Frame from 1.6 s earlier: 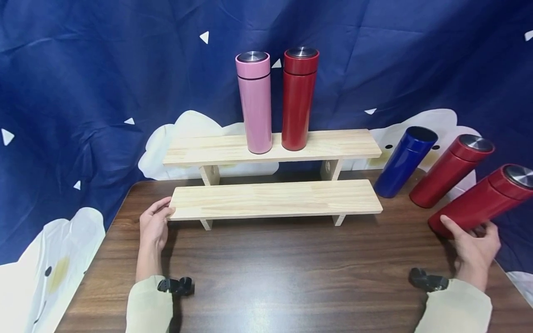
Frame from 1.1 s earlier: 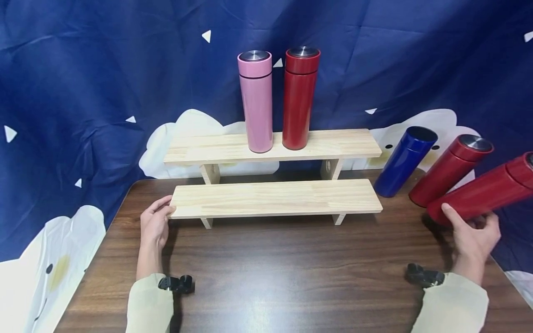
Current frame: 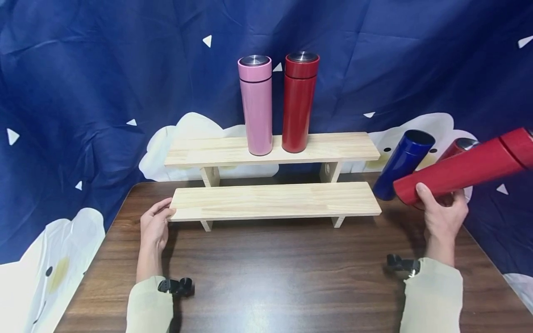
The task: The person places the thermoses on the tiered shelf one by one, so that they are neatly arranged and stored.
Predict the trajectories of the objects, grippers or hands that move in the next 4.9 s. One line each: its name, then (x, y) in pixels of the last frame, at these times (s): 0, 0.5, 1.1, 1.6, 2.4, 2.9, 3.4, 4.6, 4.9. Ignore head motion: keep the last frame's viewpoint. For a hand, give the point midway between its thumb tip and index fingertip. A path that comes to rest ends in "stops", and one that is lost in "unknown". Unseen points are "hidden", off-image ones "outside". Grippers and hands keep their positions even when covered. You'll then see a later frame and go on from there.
tall red thermos: (466, 168) (448, 155) (433, 140) (424, 126) (396, 109) (373, 104) (355, 100) (349, 100) (349, 100)
right hand: (435, 181) (413, 170) (401, 156) (393, 147) (372, 135) (357, 128) (347, 123) (356, 128) (369, 133)

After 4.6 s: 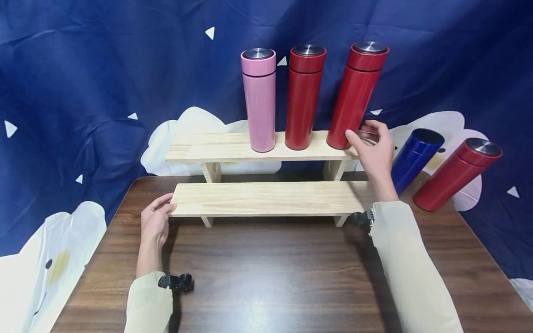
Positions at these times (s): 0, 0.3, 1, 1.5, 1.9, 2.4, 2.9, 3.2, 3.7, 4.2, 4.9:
blue thermos: (412, 162) (412, 162) (412, 162) (412, 162) (412, 162) (412, 162) (414, 164) (415, 163) (414, 165) (418, 158) (425, 151)
right hand: (362, 126) (375, 131) (410, 150) (421, 168) (414, 177) (408, 181) (404, 180) (403, 180) (403, 182) (403, 177) (401, 172)

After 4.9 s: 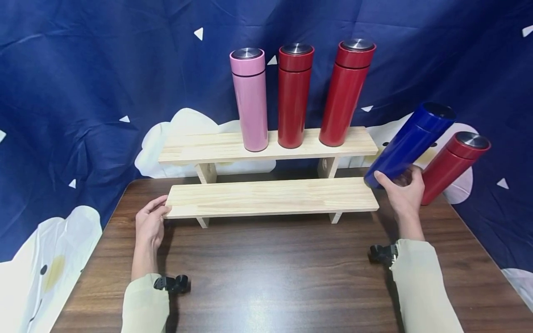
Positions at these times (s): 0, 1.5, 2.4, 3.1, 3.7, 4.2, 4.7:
blue thermos: (409, 146) (386, 139) (346, 140) (321, 144) (305, 144) (290, 150) (280, 155)
right hand: (393, 167) (366, 163) (333, 165) (313, 169) (301, 170) (292, 173) (284, 176)

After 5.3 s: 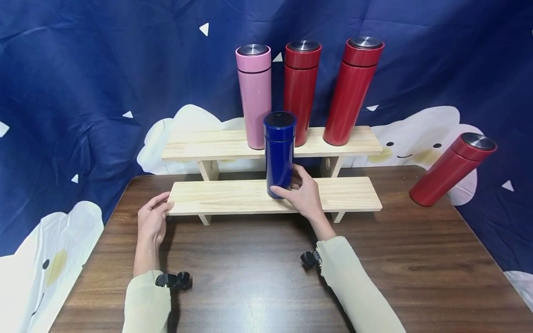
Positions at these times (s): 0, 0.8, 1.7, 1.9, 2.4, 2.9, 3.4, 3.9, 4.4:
right hand: (286, 176) (286, 178) (312, 171) (326, 167) (351, 162) (373, 164) (406, 167) (426, 174) (440, 185)

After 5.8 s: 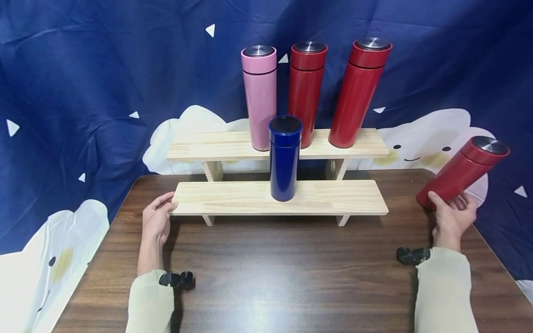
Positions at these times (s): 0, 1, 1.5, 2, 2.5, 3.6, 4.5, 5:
shorter red thermos: (461, 173) (464, 174) (471, 171) (467, 162) (454, 155) (416, 150) (389, 148) (370, 149)
right hand: (448, 192) (444, 190) (442, 188) (431, 180) (420, 176) (391, 171) (370, 171) (356, 170)

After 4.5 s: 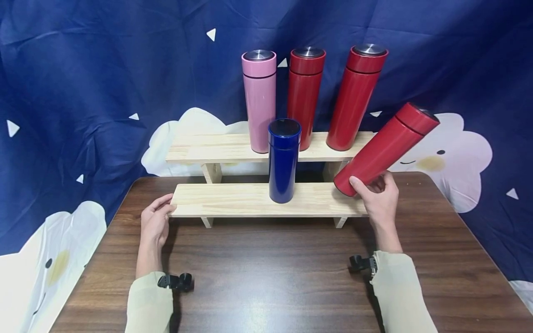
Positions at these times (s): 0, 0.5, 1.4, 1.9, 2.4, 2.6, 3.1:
shorter red thermos: (386, 150) (368, 151) (338, 156) (330, 157) (328, 158) stops
right hand: (367, 173) (353, 172) (334, 176) (330, 176) stops

